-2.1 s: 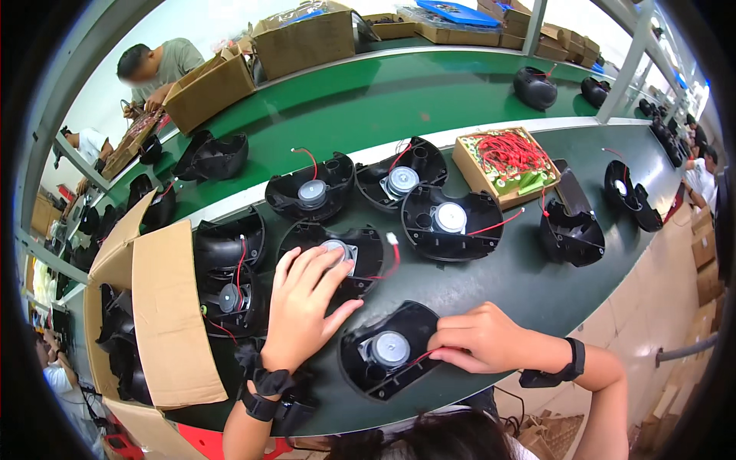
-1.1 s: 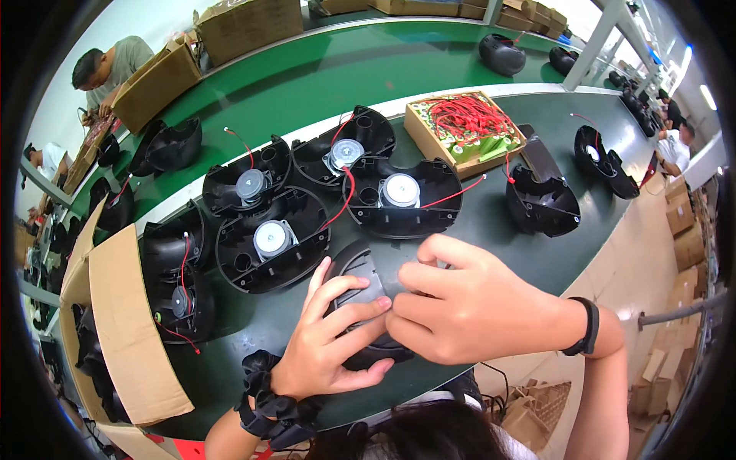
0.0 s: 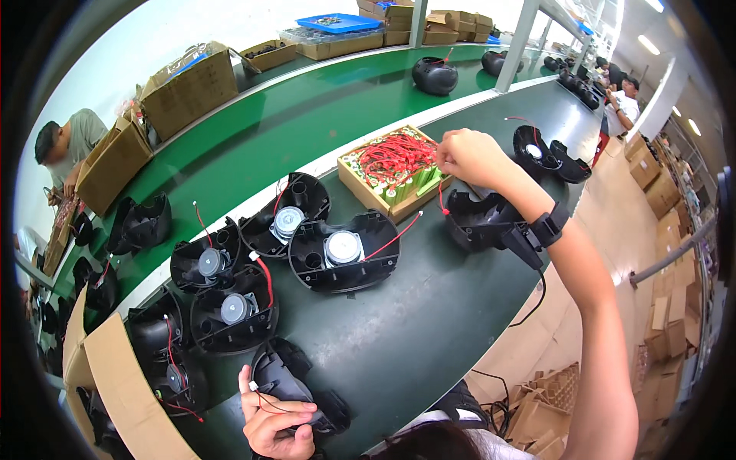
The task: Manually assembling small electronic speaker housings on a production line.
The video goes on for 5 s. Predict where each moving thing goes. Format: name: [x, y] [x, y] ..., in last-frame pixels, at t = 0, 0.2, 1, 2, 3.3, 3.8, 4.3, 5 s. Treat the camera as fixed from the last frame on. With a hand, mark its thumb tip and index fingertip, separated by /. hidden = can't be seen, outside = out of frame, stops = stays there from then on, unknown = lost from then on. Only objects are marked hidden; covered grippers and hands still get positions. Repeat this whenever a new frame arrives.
black housing half with speaker: [290, 385] [294, 388] [295, 389] [319, 405] [335, 405] [342, 411] [328, 399] [326, 403]
green battery with red lead: hidden hidden [473, 91] [335, 370] [364, 388] [366, 399] [345, 382] [345, 384]
left hand: [315, 417]/[308, 414] [313, 420]/[308, 419] [303, 420]/[300, 415] [306, 427]/[316, 428] [348, 444]/[340, 453] [369, 459]/outside [365, 444]/[356, 445] [366, 444]/[358, 447]
right hand: [444, 164]/[446, 159] [445, 174]/[450, 163] [489, 92]/[481, 85] [358, 372]/[355, 368] [376, 392]/[329, 347] [371, 405]/[329, 380] [381, 418]/[369, 408] [349, 385]/[329, 365]

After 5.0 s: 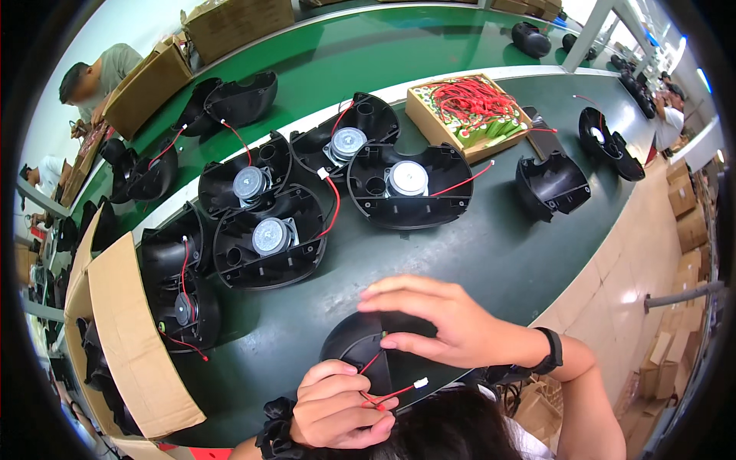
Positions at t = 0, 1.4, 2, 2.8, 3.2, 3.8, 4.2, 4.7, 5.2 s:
black housing half with speaker: [357, 356] [318, 344] [325, 338] [338, 342] [335, 342] [359, 361] [363, 378] [361, 339] [364, 352]
green battery with red lead: [383, 337] [338, 318] [342, 305] hidden hidden hidden hidden hidden hidden
black housing cover shell: [244, 100] [262, 93] [440, 158] [400, 351] [395, 347] [404, 363] [402, 375] [412, 331] [428, 344]
left hand: [389, 410]/[380, 412] [358, 385]/[351, 396] [346, 377]/[347, 386] [379, 382]/[375, 391] [379, 386]/[373, 395] [381, 389]/[373, 396] [381, 392]/[370, 398] [410, 391]/[343, 289] [403, 408]/[343, 301]
right hand: [389, 339]/[372, 312] [275, 106]/[303, 85] [488, 104]/[452, 55] [382, 296]/[349, 281] [379, 302]/[349, 283] [455, 367]/[349, 295] [453, 376]/[357, 319] [428, 381]/[414, 268] [442, 389]/[404, 270]

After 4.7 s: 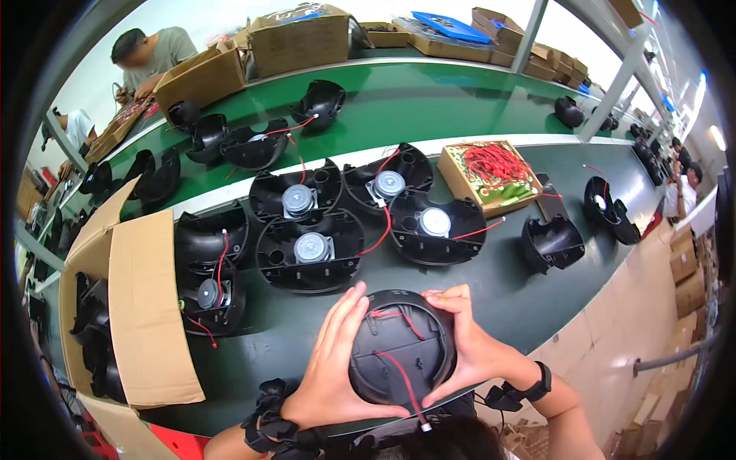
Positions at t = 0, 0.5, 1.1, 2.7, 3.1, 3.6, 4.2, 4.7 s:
black housing half with speaker: [379, 348] [382, 356] [394, 96] [420, 92] stops
black housing cover shell: [425, 345] [436, 354] [414, 97] [440, 94] stops
black housing cover shell: [321, 103] [321, 103] [321, 103] [491, 138] [512, 273] [513, 267] stops
black housing half with speaker: [254, 146] [254, 146] [254, 146] [254, 146] [254, 146] [254, 146] [315, 89] [375, 349]
left hand: [410, 405]/[372, 304] [402, 420]/[373, 312] [360, 374]/[374, 360] [360, 356]/[366, 354] [358, 361]/[365, 354] [362, 364]/[369, 353] [373, 358]/[379, 351] [398, 413]/[379, 384]
right hand: [425, 401]/[430, 297] [439, 405]/[425, 295] [395, 113]/[433, 77] [525, 180]/[522, 167] [531, 333]/[528, 323] [411, 175]/[395, 154] [332, 95]/[338, 90] [405, 357]/[397, 352]

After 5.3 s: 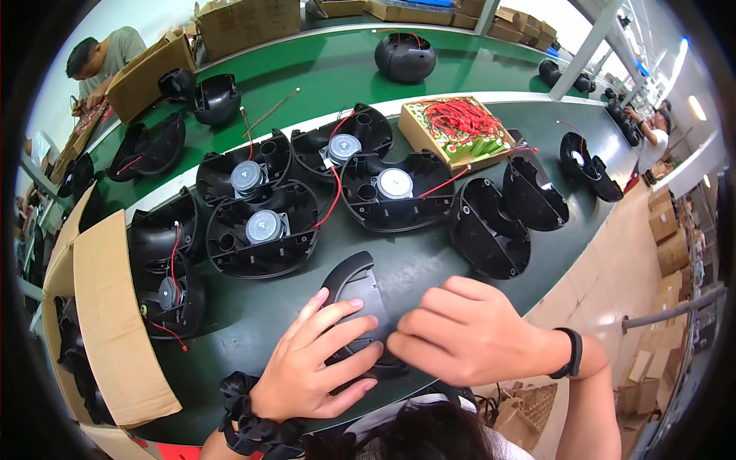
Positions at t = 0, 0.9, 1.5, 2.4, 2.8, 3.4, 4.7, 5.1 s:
black housing half with speaker: [359, 313] [339, 327] [317, 327] [332, 332] [335, 335] [332, 332] [344, 342] [343, 340]
green battery with red lead: hidden hidden hidden [377, 316] [387, 279] [368, 306] [385, 319] [384, 322]
left hand: [369, 383]/[377, 357] [299, 333]/[297, 357] [275, 328]/[275, 353] [288, 321]/[289, 349] [291, 329]/[288, 356] [286, 324]/[283, 355] [359, 392]/[346, 410] [352, 388]/[339, 404]
right hand: [422, 350]/[407, 332] [496, 146]/[489, 141] [517, 149]/[517, 147] [421, 258]/[422, 260] [446, 250]/[442, 249] [427, 271]/[423, 275] [398, 316]/[406, 292] [396, 319]/[406, 285]

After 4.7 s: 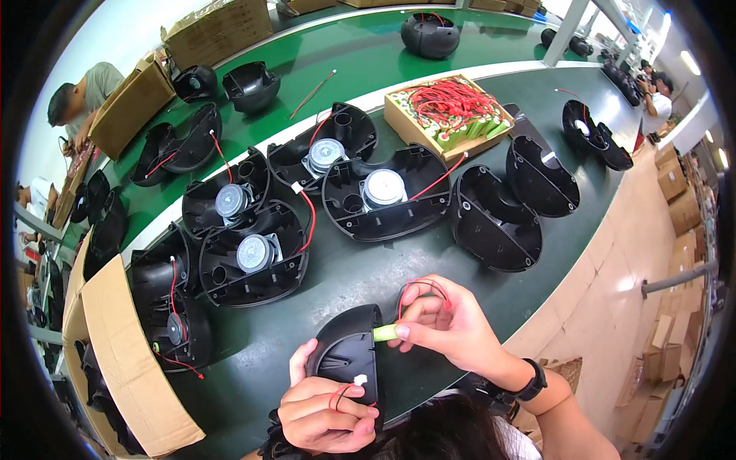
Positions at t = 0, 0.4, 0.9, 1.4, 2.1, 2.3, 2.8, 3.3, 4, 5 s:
black housing cover shell: [496, 220] [496, 220] [496, 220] [496, 220] [496, 220] [496, 220] [496, 220] [496, 220] [496, 220] [517, 271]
black housing half with speaker: [348, 359] [348, 356] [351, 356] [344, 367] [355, 355] [352, 359] [369, 360] [352, 364] [356, 368] [347, 357]
green battery with red lead: [386, 332] [386, 336] [386, 341] [387, 347] [386, 338] [383, 341] [383, 343] [383, 345] [386, 350] [363, 334]
left hand: [367, 409]/[356, 425] [358, 406]/[348, 420] [359, 406]/[348, 425] [330, 391]/[322, 418] [360, 397]/[350, 422] [357, 402]/[347, 426] [403, 421]/[392, 434] [390, 415]/[373, 436] [387, 418]/[371, 444] [368, 405]/[364, 425]
right hand: [400, 329]/[406, 302] [398, 333]/[406, 293] [392, 344]/[394, 290] [397, 359]/[355, 312] [423, 351]/[396, 319] [458, 371]/[436, 356] [407, 426]/[377, 416] [395, 368]/[371, 338] [386, 362]/[364, 322] [551, 282]/[538, 210]

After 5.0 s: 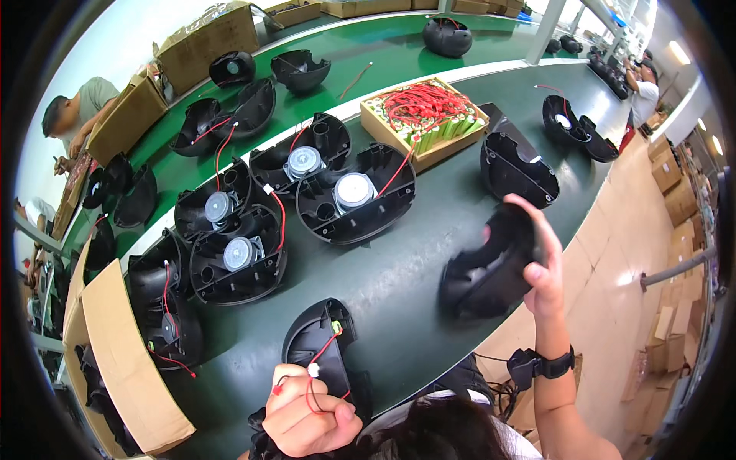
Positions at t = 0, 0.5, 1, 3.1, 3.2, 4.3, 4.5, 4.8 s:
black housing cover shell: [491, 264] [395, 360] [396, 353] [390, 357] [391, 358] [423, 40] [436, 44] [436, 42]
black housing half with speaker: [322, 351] [328, 351] [329, 344] [341, 357] [342, 357] [405, 38] [419, 43] [420, 40]
left hand: [343, 398]/[339, 417] [362, 399]/[350, 424] [356, 391]/[340, 416] [326, 379]/[317, 384] [318, 385]/[311, 381] [286, 362]/[280, 353] stops
right hand: [524, 273]/[511, 203] [365, 326]/[344, 299] [365, 305]/[350, 283] [409, 389]/[360, 298] [408, 388]/[362, 298] [411, 47]/[440, 24] [417, 55]/[453, 35] [433, 56]/[460, 30]

